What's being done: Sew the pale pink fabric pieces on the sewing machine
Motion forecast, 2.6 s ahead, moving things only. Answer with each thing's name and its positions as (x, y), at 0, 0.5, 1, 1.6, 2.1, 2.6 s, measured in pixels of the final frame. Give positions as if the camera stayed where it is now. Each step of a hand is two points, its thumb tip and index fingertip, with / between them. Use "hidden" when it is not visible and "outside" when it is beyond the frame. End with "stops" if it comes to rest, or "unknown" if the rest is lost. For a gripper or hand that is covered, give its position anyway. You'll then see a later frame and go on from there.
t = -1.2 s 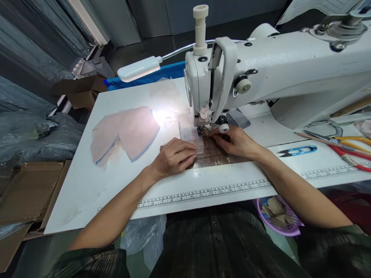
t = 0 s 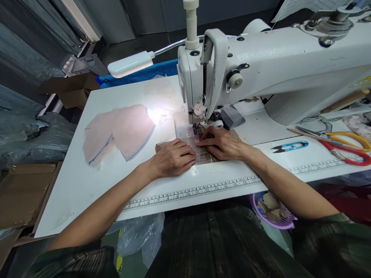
sheer pale pink fabric piece: (197, 148) (194, 143) (193, 143) (186, 131) (178, 125) (174, 121)
left hand: (195, 162)/(195, 162) (193, 158)/(194, 156) (194, 159)/(195, 150) (192, 155)/(195, 142) (190, 153)/(193, 138) (190, 151)/(192, 135)
right hand: (207, 147)/(196, 146) (206, 145)/(196, 139) (206, 145)/(195, 140) (206, 145)/(195, 138) (211, 137)/(201, 133) (211, 128)/(212, 137)

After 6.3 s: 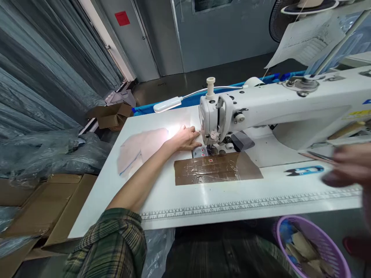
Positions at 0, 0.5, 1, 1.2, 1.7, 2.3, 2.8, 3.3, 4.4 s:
blue thread snips: (305, 171) (305, 171) (305, 171) (305, 171) (250, 163) (210, 150) (208, 150) (211, 151) (212, 153)
sheer pale pink fabric piece: (187, 137) (196, 142) (197, 142) (196, 142) (197, 146) (195, 146) (195, 148) (195, 147) (181, 140)
left hand: (199, 146)/(196, 142) (197, 150)/(202, 147) (205, 151)/(201, 147) (206, 154)/(202, 147) (206, 154)/(204, 146) (204, 153)/(206, 142) (202, 151)/(203, 140) (203, 152)/(206, 142) (183, 140)/(188, 134)

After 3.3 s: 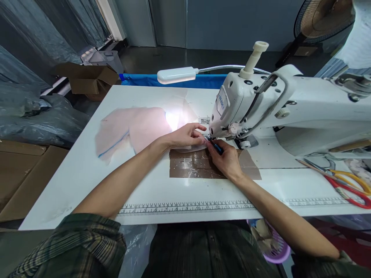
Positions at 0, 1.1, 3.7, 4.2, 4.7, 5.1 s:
blue thread snips: (215, 145) (214, 147) hidden hidden (291, 159) (292, 160)
sheer pale pink fabric piece: (196, 137) (182, 126) (191, 102) stops
sheer pale pink fabric piece: hidden hidden (149, 134) (151, 134) (175, 152) (196, 163)
left hand: (206, 144)/(209, 134) (184, 127)/(190, 121) (153, 136)/(150, 140) (163, 143)/(162, 148) (187, 158)/(189, 151) (190, 164)/(188, 166)

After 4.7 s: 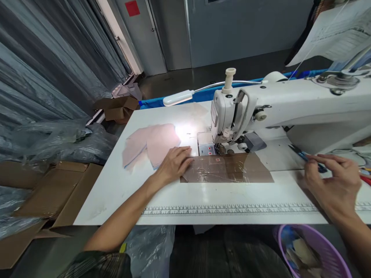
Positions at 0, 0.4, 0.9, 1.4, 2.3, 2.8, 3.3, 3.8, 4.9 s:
sheer pale pink fabric piece: (183, 158) (202, 167) (222, 222) (212, 166) (212, 166) (217, 165) (220, 166) (203, 168) (205, 168)
left hand: (194, 163)/(196, 157) (196, 168)/(196, 170) (209, 210)/(201, 212) (202, 158)/(195, 160) (200, 157)/(193, 161) (200, 162)/(200, 157) (208, 194)/(215, 171) (197, 168)/(194, 154) (196, 161)/(186, 144)
right hand: (311, 163)/(306, 158) (270, 179)/(266, 171) (237, 223)/(229, 219) (223, 157)/(226, 161) (229, 175)/(228, 171) (231, 156)/(236, 157) (232, 152)/(241, 158) (212, 163)/(206, 160) (224, 165)/(216, 162)

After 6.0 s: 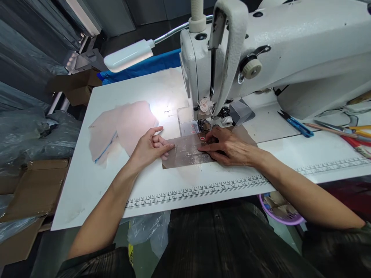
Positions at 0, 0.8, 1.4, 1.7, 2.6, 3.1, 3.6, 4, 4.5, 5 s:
sheer pale pink fabric piece: (187, 151) (195, 145) (196, 146) (196, 146) (198, 143) (197, 140) (200, 140) (201, 143) (200, 145) (200, 147)
left hand: (175, 147)/(165, 129) (197, 141)/(199, 134) (196, 141)/(200, 128) (197, 142)/(200, 129) (198, 147)/(200, 142) (197, 140)/(198, 134) (194, 141)/(196, 134) (197, 156)/(196, 156) (198, 154)/(198, 154) (198, 160)/(199, 157)
right hand: (209, 152)/(198, 152) (210, 149)/(200, 147) (209, 147)/(200, 145) (210, 147)/(200, 145) (210, 146)/(200, 142) (210, 143)/(201, 135) (216, 137)/(206, 135) (216, 136)/(209, 138) (214, 141)/(201, 138) (213, 143)/(201, 141)

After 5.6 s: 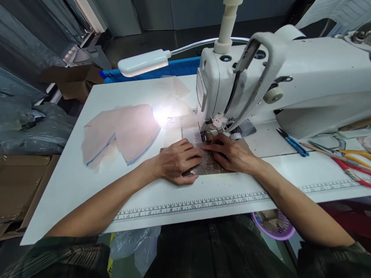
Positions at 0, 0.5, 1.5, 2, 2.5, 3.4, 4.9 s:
sheer pale pink fabric piece: (201, 148) (197, 142) (188, 128) (184, 124) (181, 122) (176, 121) (166, 116)
left hand: (197, 176)/(200, 165) (198, 171)/(202, 156) (197, 163)/(201, 145) (198, 162)/(201, 141) (199, 160)/(199, 139) (191, 138)/(193, 128) (181, 125)/(184, 122)
right hand: (214, 154)/(202, 148) (213, 154)/(202, 145) (215, 152)/(205, 143) (221, 145)/(216, 145) (222, 143)/(226, 149) (221, 143)/(215, 141) (220, 142)/(215, 141)

